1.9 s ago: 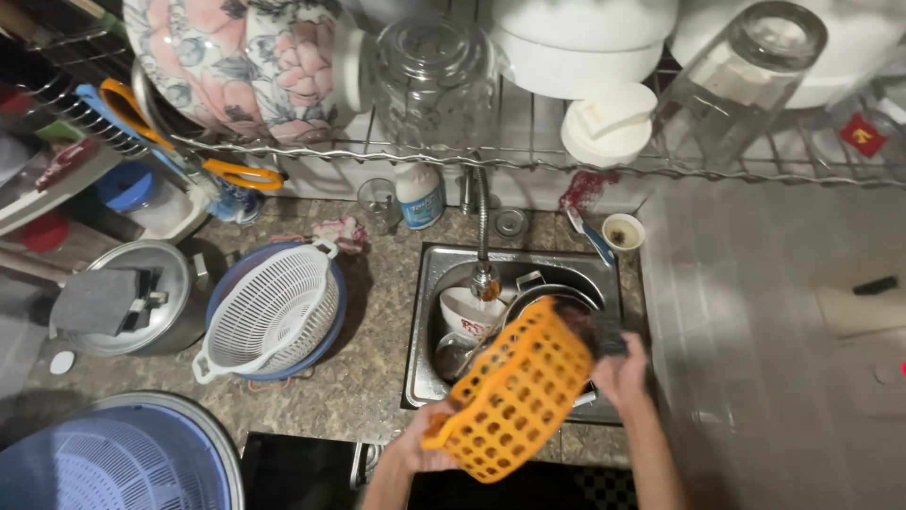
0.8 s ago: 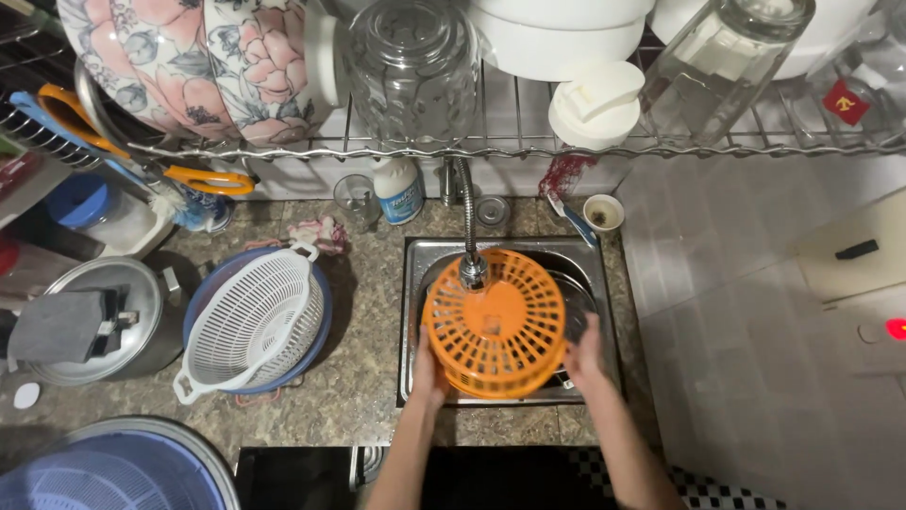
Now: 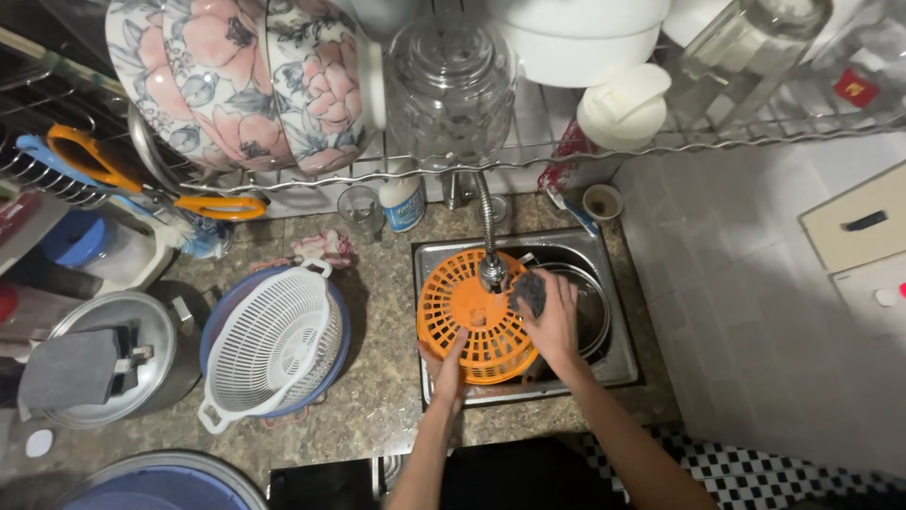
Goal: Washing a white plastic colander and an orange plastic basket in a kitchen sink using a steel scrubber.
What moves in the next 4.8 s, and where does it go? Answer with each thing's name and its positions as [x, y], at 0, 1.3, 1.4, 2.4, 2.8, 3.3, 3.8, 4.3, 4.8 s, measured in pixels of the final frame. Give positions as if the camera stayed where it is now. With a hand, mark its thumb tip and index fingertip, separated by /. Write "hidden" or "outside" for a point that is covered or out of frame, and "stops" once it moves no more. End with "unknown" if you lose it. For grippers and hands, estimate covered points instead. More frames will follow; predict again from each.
orange plastic basket: [478, 316] [475, 325] [472, 324] [469, 323] [466, 326] [477, 325] [483, 328] [479, 330] [488, 335]
steel wool scrubber: [528, 293] [487, 323] [505, 302] [469, 306] [504, 294] [527, 293] [519, 305] [517, 309] [528, 312]
left hand: [462, 336]/[426, 332] [467, 345]/[415, 349] [465, 344]/[414, 346] [459, 338]/[403, 346] [460, 344]/[401, 341] [480, 347]/[412, 338] [484, 349]/[418, 342] [481, 350]/[416, 344] [488, 354]/[420, 344]
right hand: [522, 301]/[540, 271] [487, 334]/[487, 303] [495, 313]/[502, 285] [472, 317]/[468, 294] [490, 307]/[499, 290] [513, 310]/[532, 275] [510, 315]/[516, 291] [514, 322]/[510, 297] [521, 321]/[518, 300]

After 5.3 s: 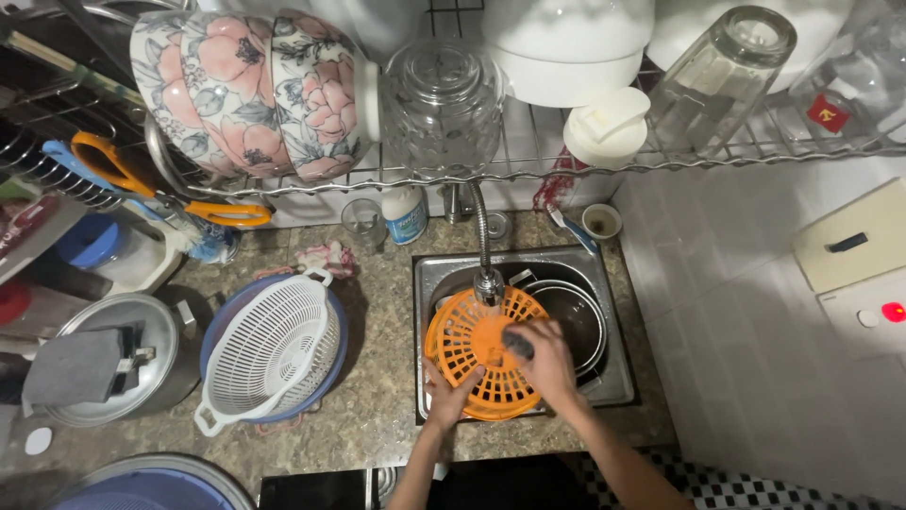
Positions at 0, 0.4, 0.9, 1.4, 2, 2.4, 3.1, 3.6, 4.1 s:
orange plastic basket: [487, 353] [485, 351] [485, 360] [503, 367] [519, 359] [523, 356] [518, 355] [511, 357] [496, 350]
steel wool scrubber: [518, 343] [492, 340] [479, 332] [494, 320] [495, 332] [498, 320] [509, 308] [518, 323] [512, 314]
left hand: [479, 370]/[419, 361] [476, 369]/[418, 363] [473, 374]/[414, 366] [497, 385]/[432, 382] [517, 373]/[441, 362] [522, 368]/[446, 348] [518, 366]/[443, 344] [479, 339]/[450, 316] [447, 320]/[447, 307]
right hand: [513, 355]/[509, 330] [494, 352]/[488, 325] [474, 341]/[471, 319] [497, 331]/[490, 307] [501, 345]/[494, 317] [494, 335]/[497, 307] [504, 323]/[505, 299] [516, 340]/[520, 317] [508, 334]/[512, 296]

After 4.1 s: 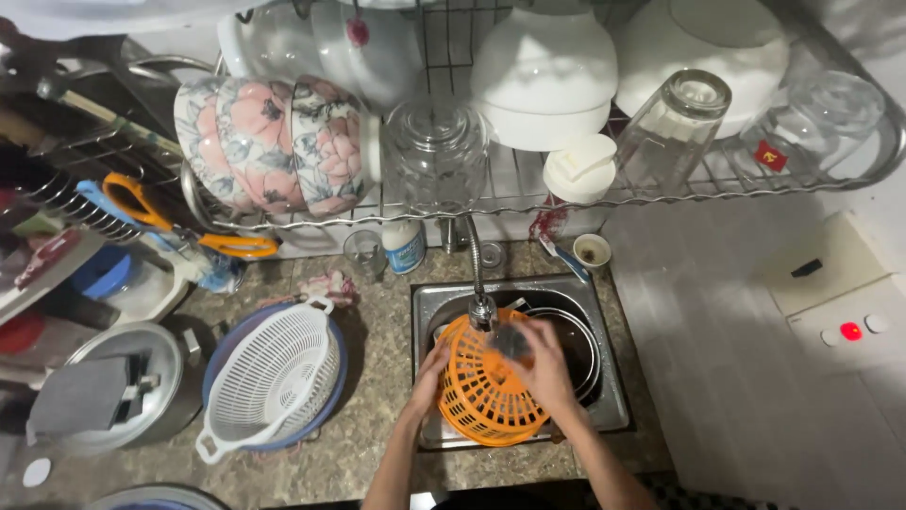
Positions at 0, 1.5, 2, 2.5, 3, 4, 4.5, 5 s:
orange plastic basket: [494, 378] [497, 377] [494, 377] [492, 369] [489, 359] [486, 347] [471, 385] [477, 403]
steel wool scrubber: [508, 341] [486, 330] [471, 344] [476, 353] [484, 365] [495, 372] [521, 352] [505, 337]
left hand: [446, 348]/[446, 336] [454, 344]/[448, 333] [450, 342]/[444, 332] [454, 322]/[449, 317] [471, 298]/[473, 297] [469, 302]/[463, 286] [441, 364]/[434, 335] [447, 390]/[423, 367]
right hand: [504, 362]/[508, 324] [482, 341]/[494, 328] [471, 362]/[478, 338] [477, 370]/[481, 342] [482, 384]/[482, 355] [500, 397]/[491, 366] [513, 357]/[527, 342] [499, 345]/[507, 327]

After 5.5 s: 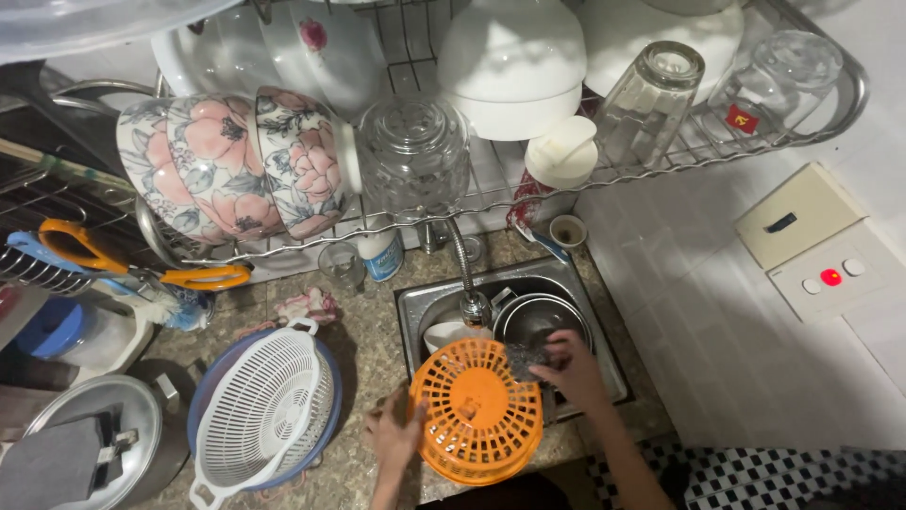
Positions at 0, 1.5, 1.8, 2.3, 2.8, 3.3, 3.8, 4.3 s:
orange plastic basket: [476, 409] [494, 406] [492, 410] [496, 404] [492, 402] [498, 406] [499, 421] [490, 401]
steel wool scrubber: [528, 360] [518, 347] [480, 351] [484, 351] [493, 337] [491, 340] stops
left hand: [425, 403]/[400, 388] [475, 374]/[457, 349] [493, 411]/[442, 359] [491, 406]/[439, 353] [489, 403]/[438, 352] [492, 410]/[442, 356] [492, 425]/[446, 359] [482, 400]/[434, 350]
right hand: [530, 368]/[544, 344] [513, 359]/[517, 339] [475, 369]/[475, 346] [492, 370]/[487, 332] [510, 397]/[501, 382] [476, 348]/[480, 333] [497, 342]/[497, 331] [494, 352]/[488, 335]

